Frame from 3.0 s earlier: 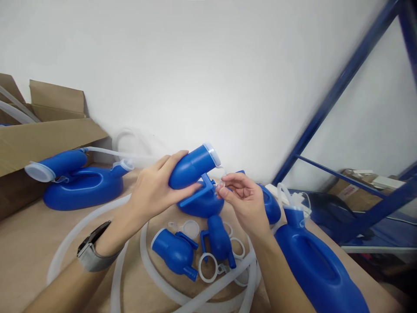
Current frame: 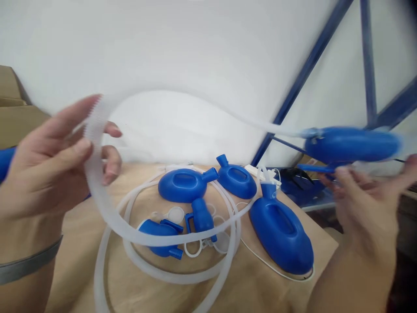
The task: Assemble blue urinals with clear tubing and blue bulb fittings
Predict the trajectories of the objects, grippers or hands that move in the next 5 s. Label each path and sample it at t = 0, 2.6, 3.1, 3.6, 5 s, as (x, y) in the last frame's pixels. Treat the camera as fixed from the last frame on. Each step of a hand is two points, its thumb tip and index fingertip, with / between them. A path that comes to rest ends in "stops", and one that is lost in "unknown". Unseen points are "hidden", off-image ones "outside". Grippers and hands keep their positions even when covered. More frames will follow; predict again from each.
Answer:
long blue funnel with white lid: (352, 145) (294, 194) stops
clear corrugated tube: (93, 148) hidden (195, 244) stops
wide blue cup funnel with handle: (160, 237) (160, 237) (163, 240) (160, 227) (226, 175)
right hand: (322, 170)/(394, 156) (294, 226)/(289, 212) (201, 233)/(201, 202) (177, 222)/(165, 206) (238, 180)/(225, 152)

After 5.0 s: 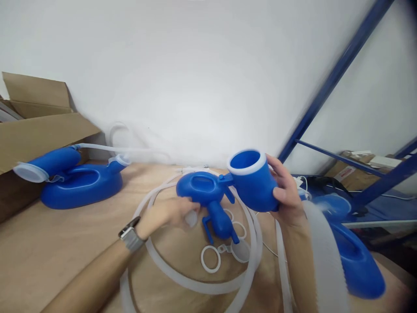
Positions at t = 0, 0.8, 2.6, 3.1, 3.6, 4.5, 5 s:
wide blue cup funnel with handle: (253, 181) (215, 209) (218, 197) (209, 195) (202, 195) (207, 196) (212, 199)
translucent lid with strap: hidden (190, 185) (199, 176) (197, 174) (198, 172) (204, 174) (208, 178)
right hand: (269, 188)/(250, 156) (221, 183)/(208, 180) (207, 203)/(216, 172) (199, 207)/(199, 177) (196, 193)/(196, 176) unknown

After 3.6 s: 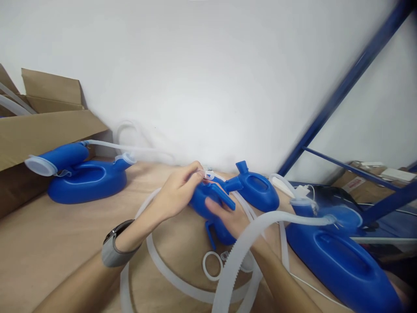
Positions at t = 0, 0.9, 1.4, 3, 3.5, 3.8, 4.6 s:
wide blue cup funnel with handle: (208, 198) (214, 200) (219, 203) (173, 215) stops
translucent lid with strap: (208, 175) (213, 177) (216, 181) (155, 203) stops
clear corrugated tube with cap: (125, 291) (125, 291) (125, 291) (122, 270) (137, 289) (142, 285) (142, 293)
left hand: (204, 169)/(201, 183) (214, 185)/(210, 191) (215, 184)/(218, 186) (165, 191)/(160, 189) (158, 173)/(154, 172) unknown

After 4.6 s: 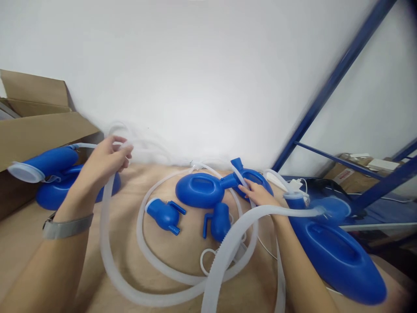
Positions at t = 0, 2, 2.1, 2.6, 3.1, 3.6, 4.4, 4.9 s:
clear corrugated tube with cap: (137, 296) (265, 242) (264, 238) (295, 227) (281, 215) (277, 219) (283, 223) (282, 218)
blue urinal bottle: (200, 190) (196, 192) (192, 192) (191, 191) (191, 192) (189, 197) stops
left hand: (134, 148)/(129, 144) (192, 186)/(195, 173) (189, 185)/(192, 172) (187, 185)/(189, 172) (186, 186)/(189, 173) (208, 183)/(197, 183) stops
right hand: (238, 185)/(239, 182) (239, 185)/(239, 179) (238, 190)/(237, 183) (239, 183)/(245, 195) (220, 179)/(231, 190) (216, 176)/(213, 181) (235, 176)/(229, 173) (235, 225)/(225, 212)

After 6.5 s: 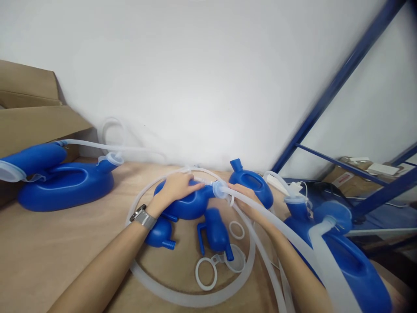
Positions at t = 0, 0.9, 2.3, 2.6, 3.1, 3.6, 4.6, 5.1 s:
clear corrugated tube with cap: (280, 226) (146, 251) (146, 251) (146, 251) (146, 251) (146, 251) (151, 267) (320, 203)
small white gasket ring: (232, 198) (250, 193) (218, 188) stops
right hand: (229, 194)/(222, 190) (240, 180)/(232, 184) (203, 196)/(211, 170) (204, 194)/(207, 177) (204, 195)/(207, 180) (204, 192)/(210, 174) (202, 209)/(193, 205) (238, 172)/(229, 173)

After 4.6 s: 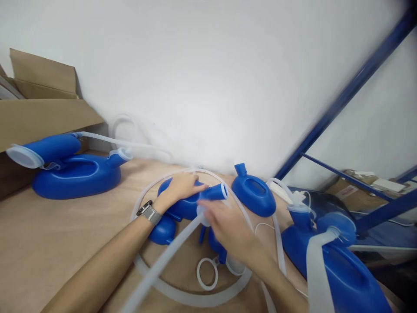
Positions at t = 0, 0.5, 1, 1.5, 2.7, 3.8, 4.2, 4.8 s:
clear corrugated tube with cap: (166, 256) (329, 211) (328, 214) (327, 217) (310, 221) (246, 255) (244, 259) (242, 252)
left hand: (207, 184)/(195, 184) (207, 185)/(195, 184) (208, 185)/(195, 185) (209, 186)/(205, 181) (209, 187)/(199, 185) stops
right hand: (209, 208)/(199, 205) (245, 176)/(235, 176) unknown

